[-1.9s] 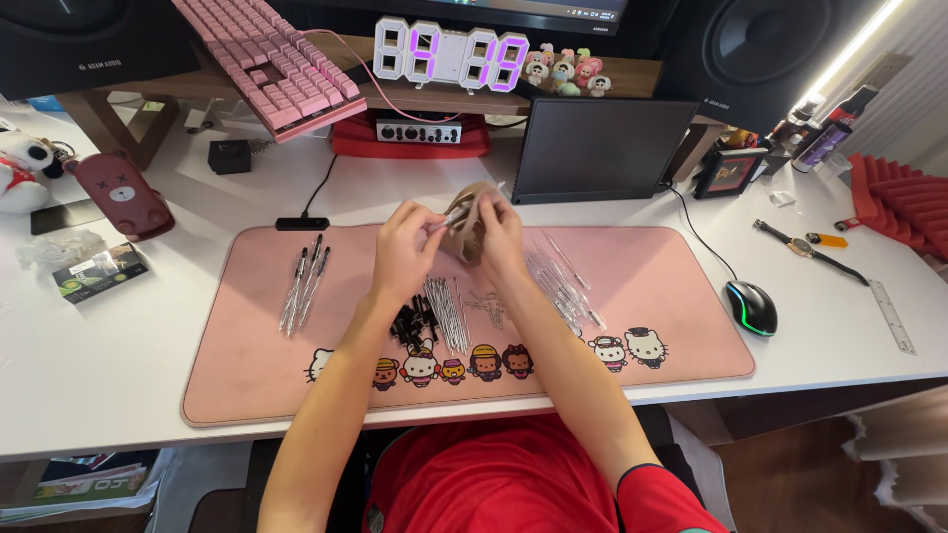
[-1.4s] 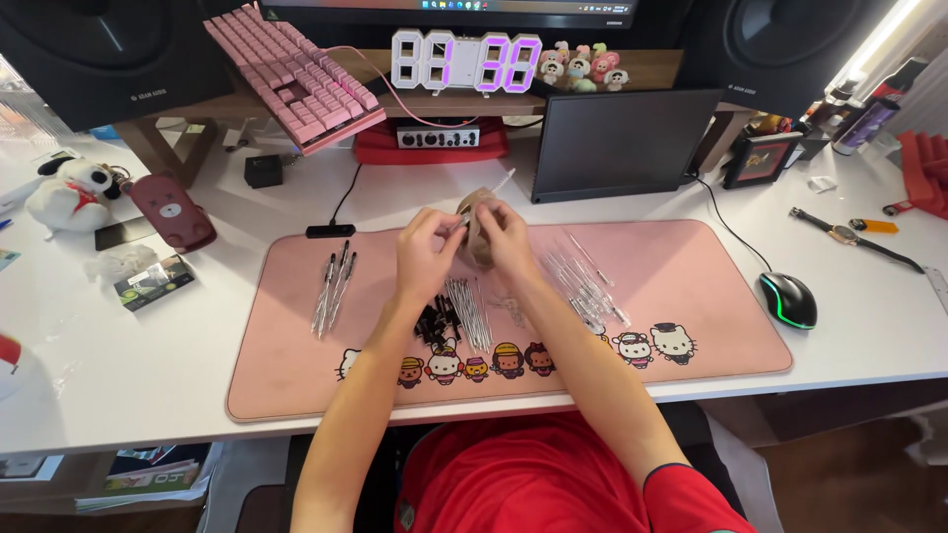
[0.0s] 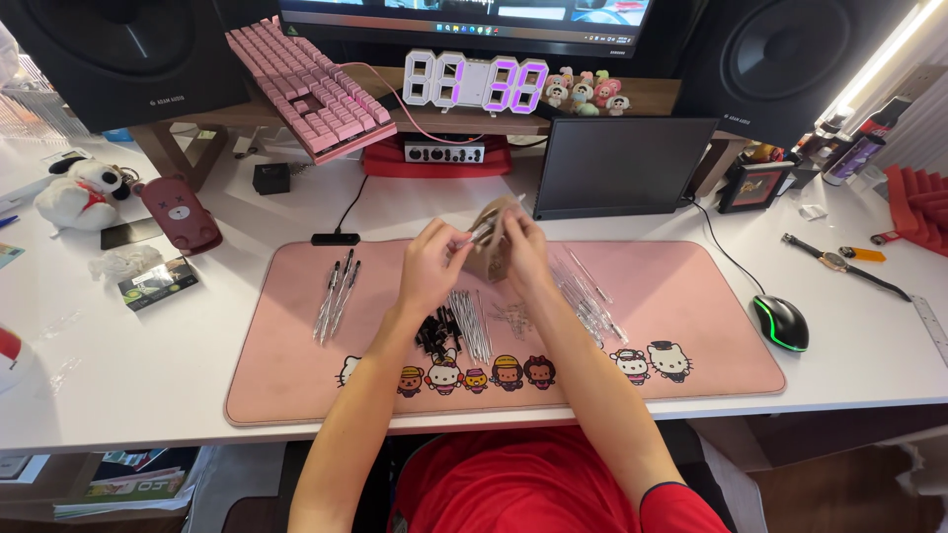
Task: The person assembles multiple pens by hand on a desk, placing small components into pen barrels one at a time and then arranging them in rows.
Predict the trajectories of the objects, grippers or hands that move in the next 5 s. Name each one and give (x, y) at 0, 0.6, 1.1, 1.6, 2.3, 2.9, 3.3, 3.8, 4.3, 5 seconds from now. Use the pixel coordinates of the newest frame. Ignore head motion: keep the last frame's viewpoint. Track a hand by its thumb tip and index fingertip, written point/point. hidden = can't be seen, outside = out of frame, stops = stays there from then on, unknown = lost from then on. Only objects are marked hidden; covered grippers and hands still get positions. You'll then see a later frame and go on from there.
clear pen barrel: (490, 222) (486, 220) (482, 224) (459, 225) (420, 216) (466, 235) (465, 248) (482, 232) stops
left hand: (471, 244)/(469, 240) (470, 242)/(468, 236) (463, 238)/(467, 236) (457, 230)/(451, 215) (415, 211)/(423, 213) (460, 227)/(461, 233) (465, 233)/(468, 242) (474, 243)/(473, 241) stops
right hand: (502, 210)/(497, 214) (486, 218)/(484, 220) (516, 210)/(513, 212) (499, 207)/(501, 221) (494, 214)/(498, 221) (481, 223)/(482, 221) (477, 227)/(473, 228) (499, 213)/(496, 222) (516, 206)/(511, 216) (499, 211)/(495, 220)

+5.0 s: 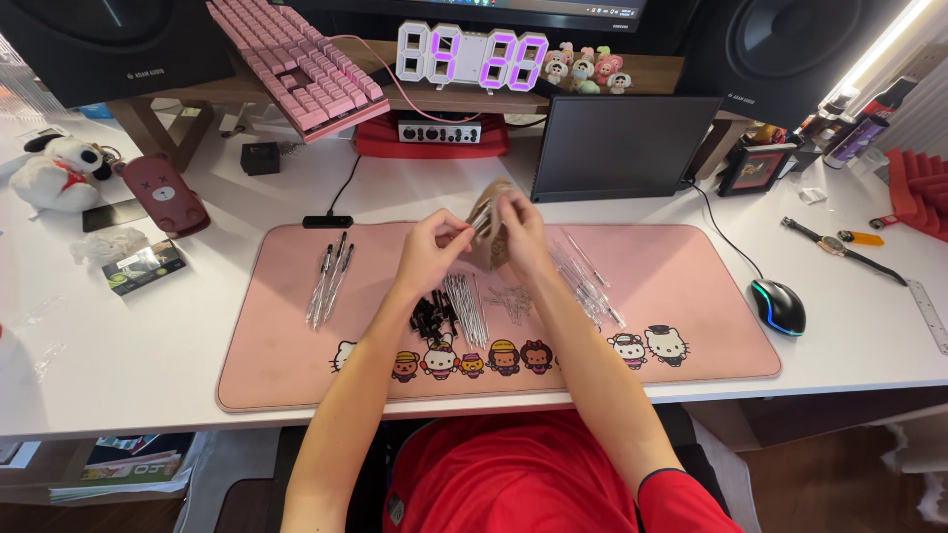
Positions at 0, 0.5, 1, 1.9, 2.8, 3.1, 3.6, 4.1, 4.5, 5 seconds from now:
brown cloth piece: (490, 224) (493, 220) (459, 227) (482, 236) stops
clear pen barrel: (478, 219) (479, 213) (433, 176) (439, 179) (457, 192) (470, 203) (478, 215) (487, 220) stops
left hand: (472, 232)/(471, 228) (466, 222)/(462, 219) (424, 200)/(424, 201) (427, 201)/(426, 200) (443, 211)/(442, 208) (455, 221)/(457, 215) (462, 230)/(469, 227) (466, 233)/(472, 231) stops
right hand: (495, 195)/(491, 203) (506, 185)/(504, 192) (459, 221)/(460, 198) (497, 291)/(503, 287) (504, 227)/(492, 210) (515, 215)/(512, 205) (531, 202)/(533, 194) (524, 202)/(527, 195) (533, 198)/(535, 192) (518, 206)/(517, 199)

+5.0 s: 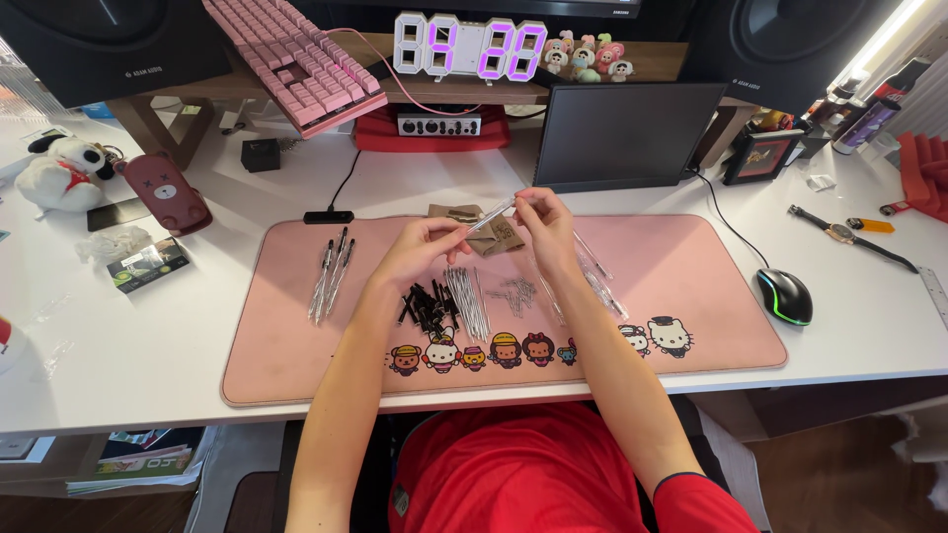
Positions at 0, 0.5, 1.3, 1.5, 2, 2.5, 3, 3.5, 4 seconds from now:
clear pen barrel: (487, 218) (485, 217) (483, 215) (491, 208) (510, 210) (484, 200) (485, 213) (468, 223) (413, 228)
left hand: (466, 232)/(474, 229) (464, 229)/(472, 228) (455, 215)/(468, 221) (412, 193)/(458, 217) (428, 197)/(473, 229) (387, 185)/(441, 196) (452, 217)/(457, 211) (460, 230)/(465, 226) (409, 242)/(402, 243)
right hand: (518, 200)/(518, 193) (517, 200)/(512, 195) (512, 202)/(511, 192) (524, 197)/(525, 187) (544, 189)/(543, 176) (524, 196)/(526, 186) (519, 200)/(519, 190) (482, 206)/(488, 197) (475, 276)/(488, 277)

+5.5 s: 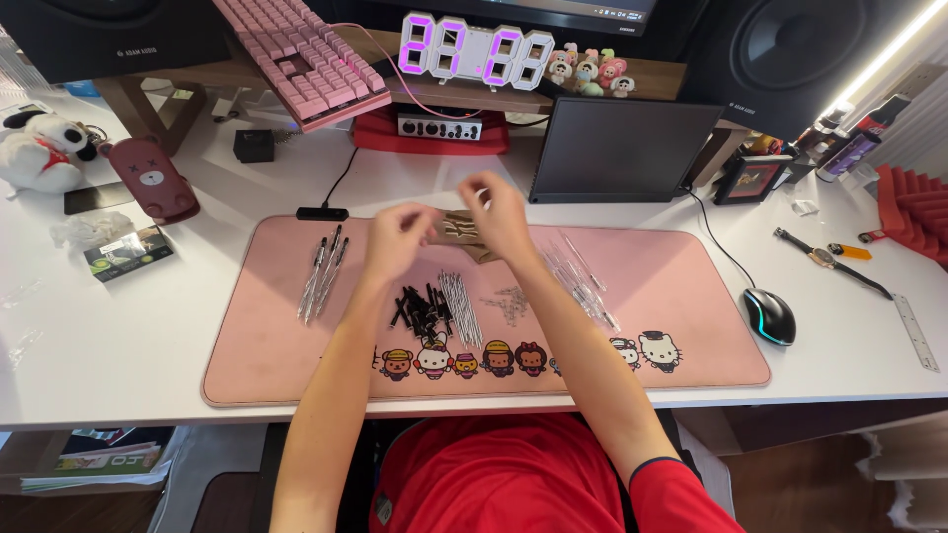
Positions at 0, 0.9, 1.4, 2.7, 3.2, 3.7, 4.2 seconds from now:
brown cloth piece: (465, 232) (465, 202) (481, 210) (487, 205) (487, 209) (487, 207) (500, 198)
thin white ink refill: (452, 213) (428, 189) (455, 205) (471, 220) (474, 217) (473, 214) (454, 202)
left hand: (431, 213)/(439, 215) (428, 210)/(435, 208) (451, 219)/(460, 220) (468, 229)/(469, 235) (469, 232)/(470, 238) (462, 226)/(466, 228) (452, 207)/(455, 201)
right hand: (462, 187)/(461, 184) (465, 204)/(464, 198) (481, 200)/(482, 194) (487, 197)/(484, 207) (489, 200)/(488, 212) stops

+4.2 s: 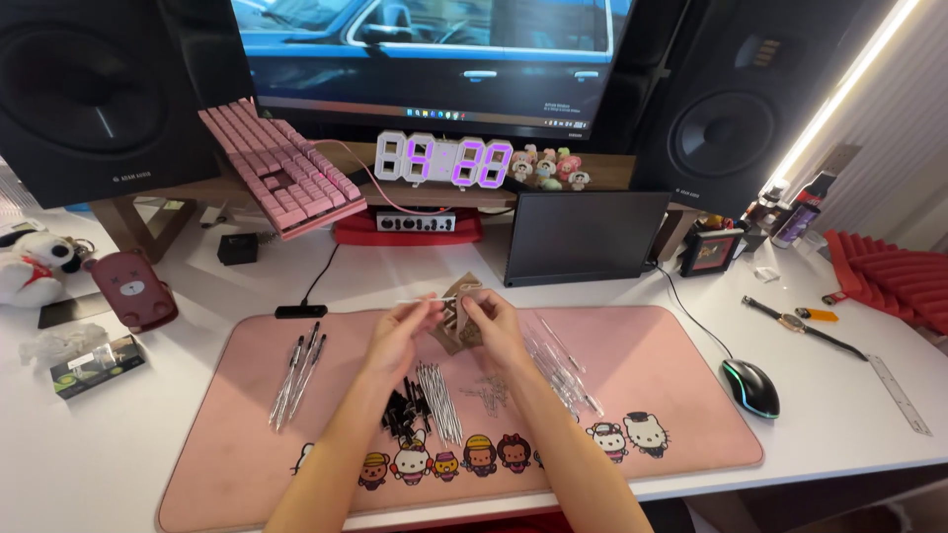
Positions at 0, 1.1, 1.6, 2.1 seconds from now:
thin white ink refill: (430, 301) (441, 300) (443, 312) (451, 314)
left hand: (428, 305)/(431, 298) (440, 312)/(444, 326) (453, 320)/(449, 330) (451, 324)/(450, 332)

